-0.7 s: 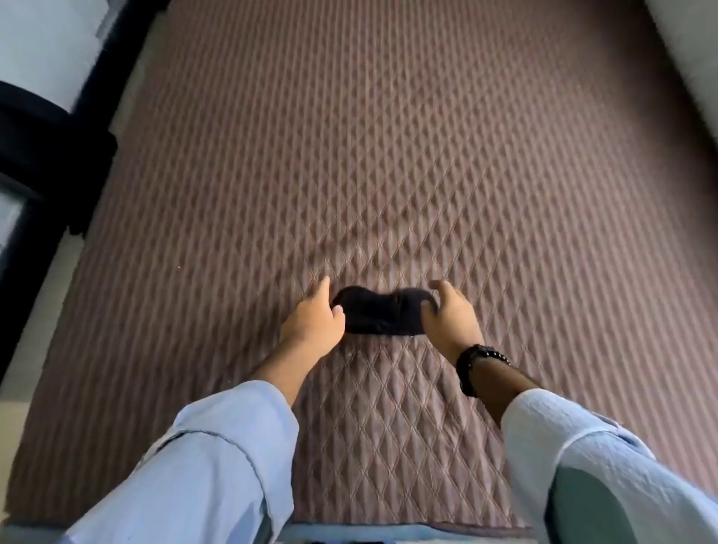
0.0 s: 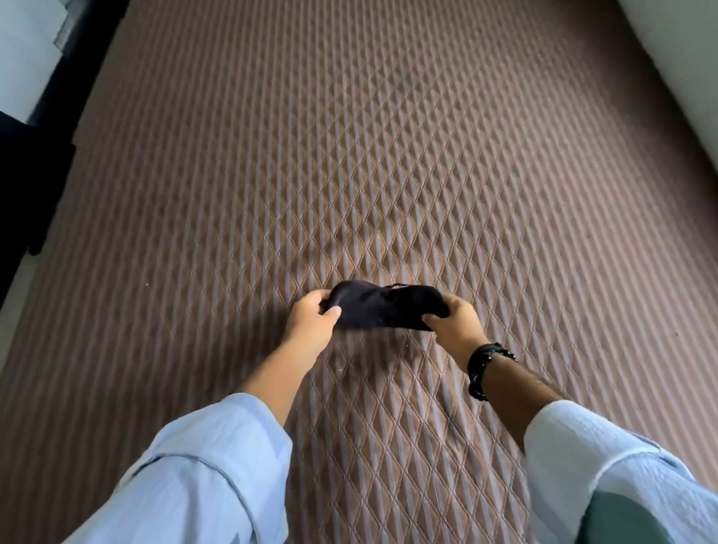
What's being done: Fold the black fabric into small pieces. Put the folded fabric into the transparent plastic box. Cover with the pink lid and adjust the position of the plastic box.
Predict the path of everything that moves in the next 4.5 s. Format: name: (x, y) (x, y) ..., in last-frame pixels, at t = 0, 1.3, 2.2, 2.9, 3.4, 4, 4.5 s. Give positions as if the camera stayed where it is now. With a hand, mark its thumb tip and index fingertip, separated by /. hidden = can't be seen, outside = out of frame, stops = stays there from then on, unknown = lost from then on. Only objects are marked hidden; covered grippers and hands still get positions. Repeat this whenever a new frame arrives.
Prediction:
black fabric: (386, 306) (390, 319) outside hidden hidden hidden hidden
left hand: (333, 308)/(332, 296) (376, 324)/(380, 324) outside unknown
right hand: (429, 318)/(425, 308) (432, 321)/(410, 334) outside unknown

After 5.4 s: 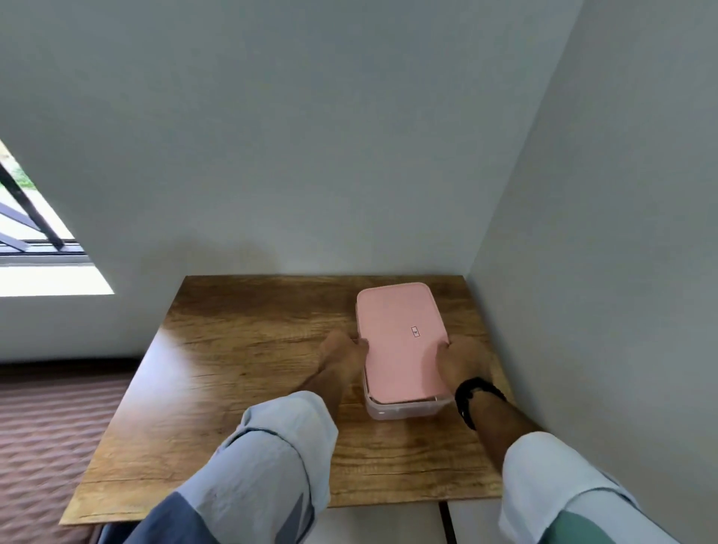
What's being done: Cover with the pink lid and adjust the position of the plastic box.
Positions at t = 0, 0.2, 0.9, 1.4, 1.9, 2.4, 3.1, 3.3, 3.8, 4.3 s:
left hand: (363, 339)/(362, 333) (360, 343)/(356, 337) (352, 332)/(354, 327) (353, 347)/(350, 323) (352, 320)/(353, 317) (351, 315)/(353, 292) (364, 392)/(352, 396) (365, 394)/(355, 397) (367, 394)/(355, 326) (366, 390)/(356, 334)
right hand: (446, 340)/(444, 350) (445, 347)/(441, 355) (440, 344)/(434, 355) (434, 362)/(426, 355) (425, 305)/(418, 320) (418, 307)/(414, 306) (431, 389)/(434, 397) (431, 389)/(431, 395) (420, 341)/(419, 319) (417, 325)/(422, 301)

